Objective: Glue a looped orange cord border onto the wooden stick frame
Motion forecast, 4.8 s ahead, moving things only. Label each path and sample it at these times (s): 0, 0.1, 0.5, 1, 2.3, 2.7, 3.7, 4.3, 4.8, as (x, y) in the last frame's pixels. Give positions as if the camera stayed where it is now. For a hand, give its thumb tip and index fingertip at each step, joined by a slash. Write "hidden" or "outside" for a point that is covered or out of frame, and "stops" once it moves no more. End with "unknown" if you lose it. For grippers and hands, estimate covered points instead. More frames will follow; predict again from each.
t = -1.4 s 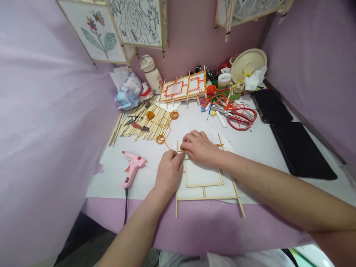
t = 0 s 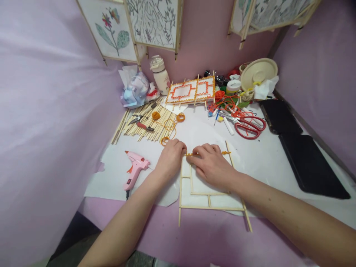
left hand: (183, 148)/(186, 152) (184, 148)/(186, 151) (184, 147)/(186, 150) (184, 148)/(186, 150) (183, 157)/(185, 154) (183, 158)/(185, 156) (184, 160)/(187, 161) (184, 161)/(187, 161) (180, 156)/(182, 156)
right hand: (196, 165)/(189, 162) (197, 165)/(189, 162) (196, 165)/(189, 162) (197, 162)/(190, 160) (191, 153)/(185, 153) (191, 154)/(185, 154) (190, 154)/(188, 156) stops

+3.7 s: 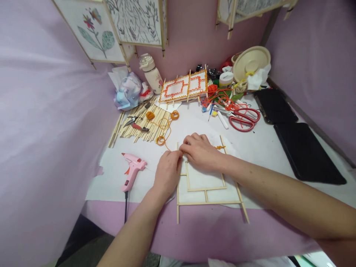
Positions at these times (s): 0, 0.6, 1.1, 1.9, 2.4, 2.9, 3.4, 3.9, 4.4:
left hand: (179, 158)/(182, 159) (179, 159)/(182, 159) (174, 155)/(176, 154) (176, 150)/(179, 149) (173, 146)/(178, 146) (174, 157)/(174, 157) (171, 154)/(173, 154) (172, 156)/(175, 153) (173, 158)/(178, 157)
right hand: (185, 152)/(183, 154) (185, 152)/(183, 154) (187, 152)/(182, 154) (186, 158)/(183, 159) (188, 159)/(183, 160) (190, 155)/(182, 156) (184, 154)/(172, 152) stops

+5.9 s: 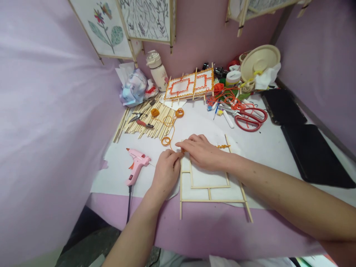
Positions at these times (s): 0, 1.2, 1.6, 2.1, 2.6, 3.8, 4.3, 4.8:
left hand: (178, 158)/(185, 156) (178, 160)/(186, 158) (180, 162)/(187, 160) (177, 161)/(184, 157) (176, 159)/(182, 152) (173, 157)/(181, 151) (175, 151)/(177, 150) (182, 153)/(183, 152)
right hand: (189, 153)/(175, 147) (189, 153)/(175, 147) (190, 154)/(175, 147) (191, 153)/(176, 146) (191, 154)/(176, 147) (190, 153)/(178, 150) (197, 149)/(193, 148) (192, 152)/(191, 153)

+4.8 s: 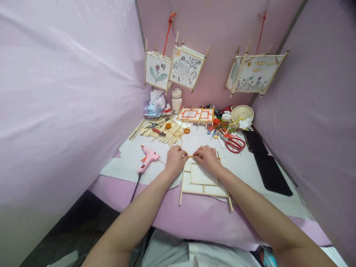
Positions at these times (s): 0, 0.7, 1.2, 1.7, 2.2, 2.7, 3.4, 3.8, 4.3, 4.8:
orange cord: (190, 156) (194, 157) (197, 157) (201, 155) (204, 154) (202, 156) (205, 156) (200, 158) (189, 158) (189, 158)
left hand: (187, 156)/(188, 156) (190, 156)/(192, 156) (190, 155)/(193, 152) (195, 156)/(196, 155) (197, 155)/(198, 153) (188, 155)/(188, 155) (187, 154)/(188, 155) (181, 153)/(182, 156) (184, 169)/(181, 173) (186, 161)/(186, 163)
right hand: (194, 156)/(193, 158) (195, 156)/(193, 157) (201, 154)/(199, 153) (202, 155)/(200, 157) (206, 152)/(204, 153) (212, 156)/(210, 158) (218, 156)/(217, 158) (219, 155)/(218, 154) (217, 153)/(216, 153) (225, 157)/(230, 160)

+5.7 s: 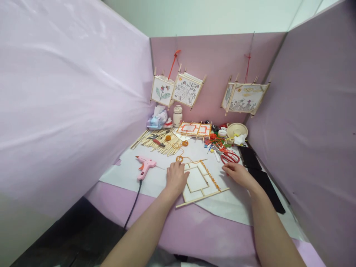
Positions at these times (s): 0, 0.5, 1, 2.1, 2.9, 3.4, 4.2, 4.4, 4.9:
orange cord: (204, 165) (180, 159) (211, 156) (220, 159) (202, 149) (204, 149) (207, 148) (208, 149) (203, 154)
left hand: (187, 172)/(186, 167) (188, 175)/(185, 169) (186, 174)/(187, 169) (183, 173)/(186, 168) (183, 174)/(186, 169) (184, 171)/(186, 164) (199, 158)/(202, 159) stops
right hand: (222, 168)/(223, 172) (181, 158)/(180, 156) (211, 150)/(213, 148) (223, 159)/(224, 156) (209, 126)/(209, 123) (213, 111)/(214, 106) (212, 105)/(213, 99) (216, 95)/(218, 91) (215, 123)/(208, 120)

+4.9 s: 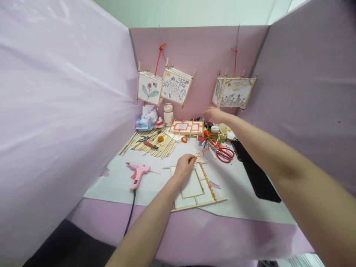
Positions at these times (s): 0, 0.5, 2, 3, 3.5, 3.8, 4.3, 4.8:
orange cord: (199, 154) (200, 153) (205, 164) (206, 168) (209, 168) stops
pink hot glue gun: (139, 172) (139, 172) (140, 170) (170, 157) (186, 158) stops
left hand: (195, 159)/(197, 160) (194, 159)/(197, 160) (146, 177)/(134, 171) (176, 156)/(175, 160) (192, 156)/(189, 165) (191, 158)/(189, 168) stops
right hand: (209, 120)/(202, 117) (208, 147)/(206, 149) (212, 168)/(210, 165) (213, 171)/(211, 173) (219, 170)/(219, 172) stops

